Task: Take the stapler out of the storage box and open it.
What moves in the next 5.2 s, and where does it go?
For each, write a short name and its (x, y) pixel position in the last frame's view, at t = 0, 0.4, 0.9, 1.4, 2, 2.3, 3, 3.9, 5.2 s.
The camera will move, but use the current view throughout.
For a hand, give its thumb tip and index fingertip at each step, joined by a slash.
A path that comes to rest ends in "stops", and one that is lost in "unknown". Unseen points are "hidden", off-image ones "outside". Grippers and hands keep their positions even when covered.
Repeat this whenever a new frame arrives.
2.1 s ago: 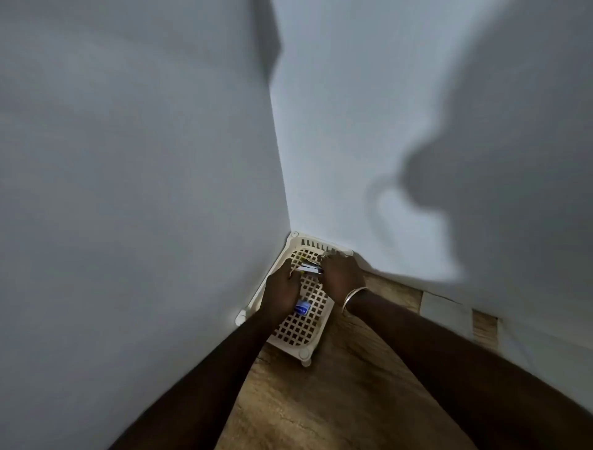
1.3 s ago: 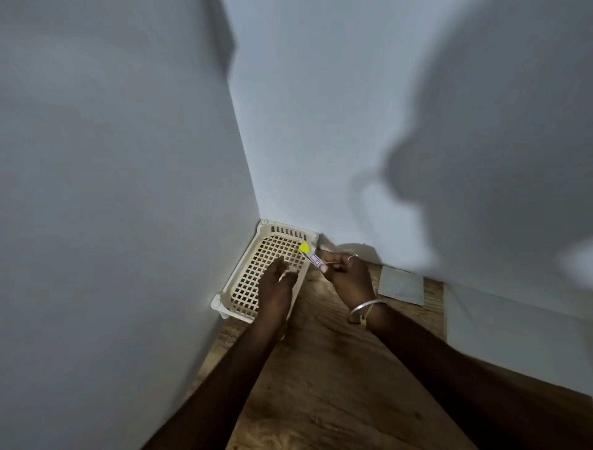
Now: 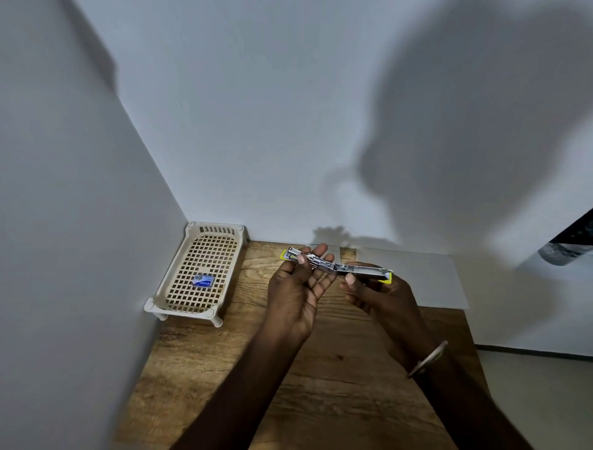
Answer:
yellow and silver stapler: (335, 267) (330, 269) (327, 282) (319, 282) (321, 288) (329, 289) (327, 289) (320, 272) (332, 325)
left hand: (307, 256)/(314, 251) (305, 249)/(311, 246) (302, 249)/(313, 246) (294, 249)/(306, 244) (303, 260)/(310, 249) (312, 274)/(318, 255) (309, 272)/(317, 258) (296, 245)/(303, 242) (306, 318)/(304, 321)
right hand: (349, 278)/(348, 268) (354, 235)/(343, 234) (302, 245)/(283, 239) (297, 252)/(286, 241) (307, 260)/(308, 256) (315, 263)/(317, 259) (320, 270)/(327, 264) (336, 254)/(325, 237) (352, 335)/(347, 327)

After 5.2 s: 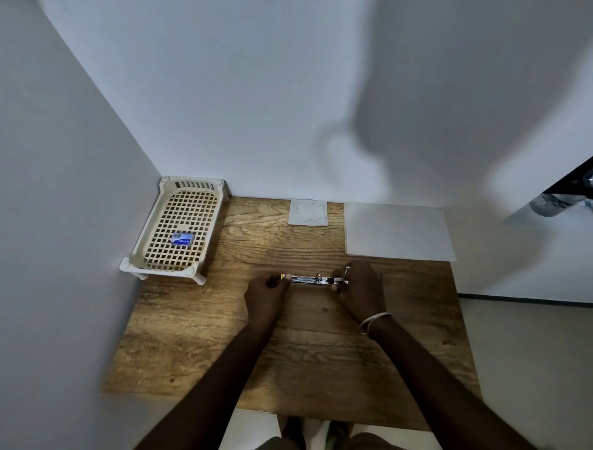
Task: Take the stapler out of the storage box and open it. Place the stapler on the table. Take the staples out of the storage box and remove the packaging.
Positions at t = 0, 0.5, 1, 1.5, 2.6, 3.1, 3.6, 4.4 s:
yellow and silver stapler: (315, 280) (311, 289) (311, 290) (304, 288) stops
small blue staple box: (183, 238) (183, 238) (183, 238) (183, 238) (181, 234) (228, 221) (263, 231) (273, 235)
left hand: (290, 274)/(288, 277) (289, 293)/(285, 282) (288, 299)/(286, 287) (274, 280)/(268, 264) (166, 243)/(167, 229) (227, 230)/(218, 222) (260, 237)/(253, 235) (270, 241)/(256, 229)
right hand: (337, 288)/(332, 281) (336, 298)/(330, 291) (333, 296)/(328, 288) (325, 261)/(323, 253) (188, 235)/(192, 230) (232, 233)/(241, 211) (272, 239)/(281, 219) (295, 245)/(295, 240)

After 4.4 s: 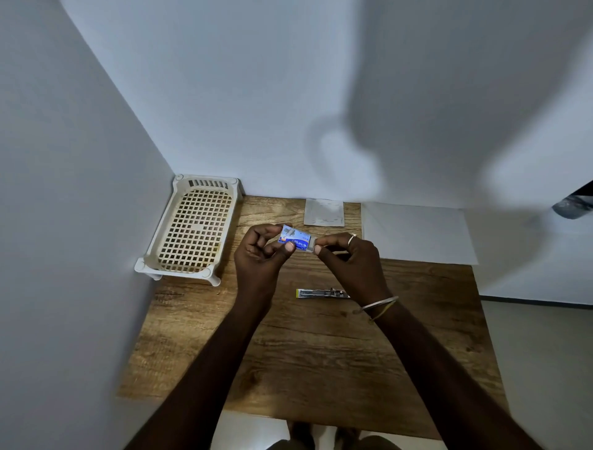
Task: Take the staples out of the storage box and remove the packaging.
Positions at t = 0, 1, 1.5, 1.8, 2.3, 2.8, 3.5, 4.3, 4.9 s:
small blue staple box: (296, 238) (299, 243) (302, 250) (306, 254) (304, 255) (294, 288) (278, 333) (285, 333) (284, 331)
left hand: (292, 244)/(278, 232) (294, 247)/(284, 233) (299, 253)/(288, 240) (302, 256)/(293, 242) (299, 259)/(290, 243) (292, 295)/(285, 280) (277, 343)/(269, 324) (289, 354)/(288, 332) (288, 350)/(288, 330)
right hand: (318, 248)/(318, 244) (319, 254)/(320, 248) (322, 261)/(319, 254) (322, 268)/(323, 263) (322, 266)/(325, 260) (310, 294)/(313, 290) (298, 329)/(296, 326) (301, 336)/(298, 331) (302, 332)/(304, 332)

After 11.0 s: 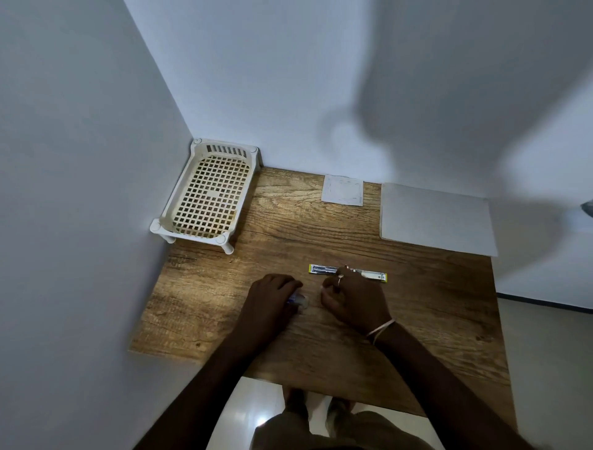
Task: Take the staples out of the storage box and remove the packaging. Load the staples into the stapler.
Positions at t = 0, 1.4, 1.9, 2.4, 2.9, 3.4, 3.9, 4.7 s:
yellow and silver stapler: (348, 272) (329, 272) (333, 272) (327, 271) (328, 272) (330, 271) (330, 271) (333, 222)
left hand: (297, 308)/(299, 284) (319, 273)/(323, 265) (320, 273)/(328, 267) (320, 275)/(320, 262) (319, 278)/(321, 257) (319, 278)/(321, 256) (322, 276)/(323, 258) (317, 218)/(320, 209)
right hand: (324, 290)/(327, 288) (335, 274)/(335, 267) (339, 272)/(337, 267) (334, 275)/(328, 271) (335, 272)/(335, 267) (334, 276)/(338, 278) (340, 275)/(340, 275) (339, 227)/(344, 219)

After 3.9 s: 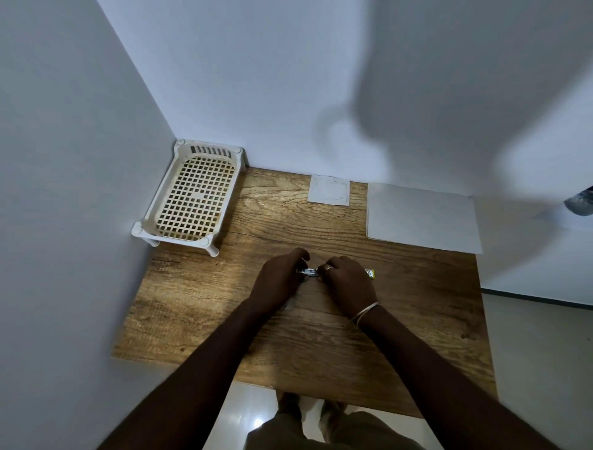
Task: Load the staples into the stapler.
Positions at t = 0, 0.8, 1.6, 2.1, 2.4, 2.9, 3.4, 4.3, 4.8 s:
yellow and silver stapler: (316, 272) (316, 222) (316, 203) (300, 201) (310, 207) (319, 201) (331, 231) (352, 281) (352, 281)
left hand: (308, 277)/(308, 259) (300, 219)/(302, 210) (277, 201)/(274, 191) (294, 209)/(292, 197) (299, 207)/(298, 196) (307, 205)/(306, 193) (309, 218)/(321, 216) (353, 296)/(343, 266) (352, 298)/(343, 266)
right hand: (326, 276)/(325, 276) (321, 228)/(326, 220) (329, 203)/(359, 161) (310, 211)/(310, 194) (311, 220)/(310, 198) (322, 211)/(320, 190) (347, 234)/(344, 228) (366, 292)/(365, 281) (361, 295)/(363, 280)

